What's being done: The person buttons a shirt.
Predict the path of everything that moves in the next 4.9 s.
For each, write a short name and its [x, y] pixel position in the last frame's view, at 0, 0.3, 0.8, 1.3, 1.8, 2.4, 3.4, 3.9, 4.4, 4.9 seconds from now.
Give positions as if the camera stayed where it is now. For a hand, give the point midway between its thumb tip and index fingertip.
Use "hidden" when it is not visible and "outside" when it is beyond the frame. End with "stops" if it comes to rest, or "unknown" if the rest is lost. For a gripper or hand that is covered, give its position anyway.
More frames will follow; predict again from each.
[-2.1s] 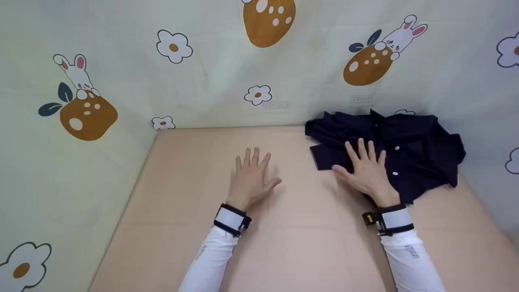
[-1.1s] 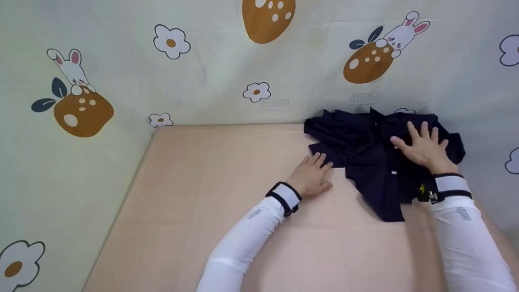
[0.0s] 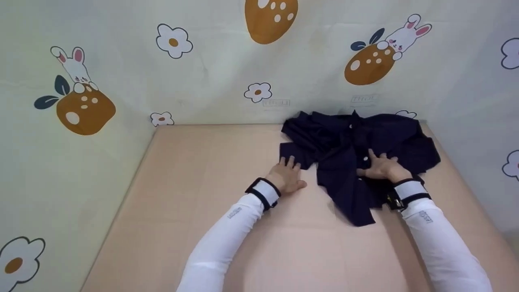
navy button-up shirt: [357, 158] [338, 160] [299, 168] [294, 169] [291, 170] [283, 176] [286, 172] [291, 176] [293, 177] [289, 175]
left hand: [300, 175] [279, 174] [242, 168] [265, 159] [266, 172] [223, 161] [176, 167] [188, 158] [245, 169] [228, 167]
right hand: [361, 163] [340, 166] [308, 172] [328, 151] [315, 168] [344, 154] [387, 145] [390, 138] [336, 164] [336, 147]

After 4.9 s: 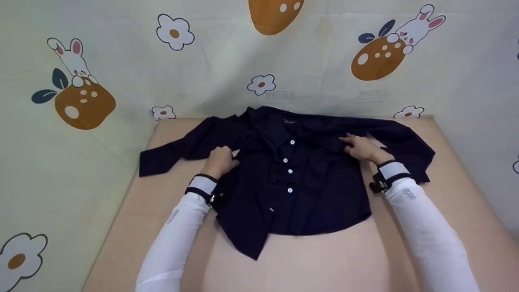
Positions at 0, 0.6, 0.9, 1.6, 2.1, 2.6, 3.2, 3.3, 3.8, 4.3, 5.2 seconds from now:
navy button-up shirt: [292, 171] [292, 171] [291, 173] [292, 174] [299, 185] stops
left hand: [231, 163] [200, 152] [183, 150] [231, 174] [230, 192] [273, 153] [279, 135] [275, 125] [273, 127] [248, 182] [227, 182]
right hand: [340, 143] [399, 157] [429, 156] [358, 184] [371, 200] [334, 188] [337, 201] [334, 207] [321, 207] [365, 194] [378, 189]

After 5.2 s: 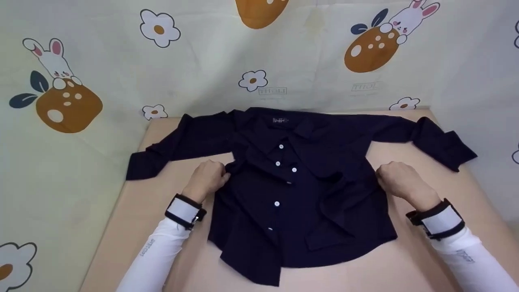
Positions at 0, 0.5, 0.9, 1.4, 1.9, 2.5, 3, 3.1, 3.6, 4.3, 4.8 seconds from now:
left hand: [221, 182] [256, 212] [259, 212] [272, 152] [277, 142] [276, 145] [274, 131] [275, 131] [279, 129] [282, 131] [283, 137]
right hand: [374, 184] [340, 219] [344, 230] [312, 155] [297, 135] [293, 137] [298, 135] [297, 135] [288, 133] [285, 131] [285, 135]

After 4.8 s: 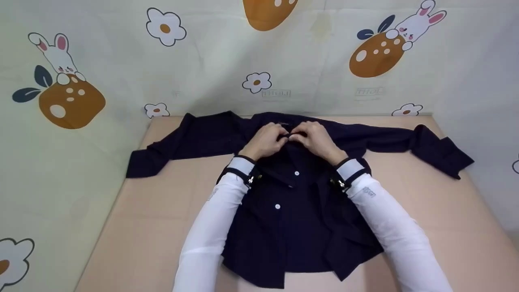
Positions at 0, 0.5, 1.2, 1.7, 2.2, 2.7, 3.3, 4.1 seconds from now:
left hand: [285, 140] [288, 144] [290, 144] [286, 139] [269, 142] [265, 120] [289, 164] [280, 169]
right hand: [287, 138] [290, 139] [292, 139] [294, 133] [304, 141] [309, 117] [297, 140] [293, 158]

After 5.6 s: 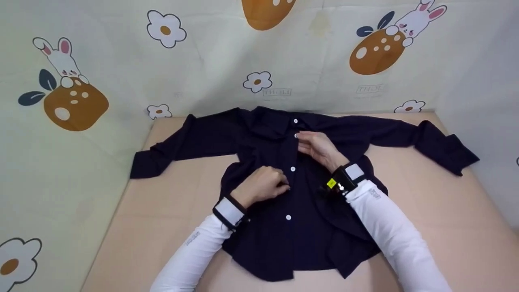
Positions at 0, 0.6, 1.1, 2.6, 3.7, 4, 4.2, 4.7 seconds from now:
left hand: [285, 186] [284, 143] [289, 141] stops
right hand: [293, 137] [292, 141] [291, 142] [306, 135] [297, 142] [297, 143] [296, 143] [292, 145]

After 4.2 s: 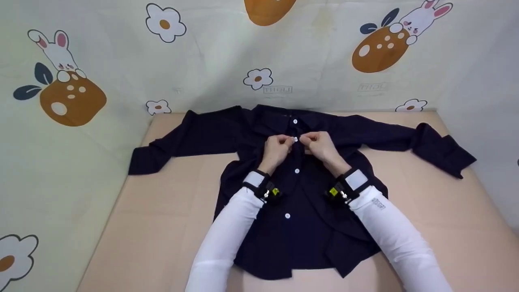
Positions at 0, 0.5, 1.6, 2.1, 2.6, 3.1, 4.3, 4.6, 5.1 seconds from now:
left hand: [290, 141] [289, 141] [288, 141] [289, 141] [291, 142] [292, 166] [287, 179] [283, 172] [281, 157]
right hand: [296, 141] [292, 143] [292, 142] [292, 141] [293, 142] [295, 137] [305, 137] [304, 148] [300, 153]

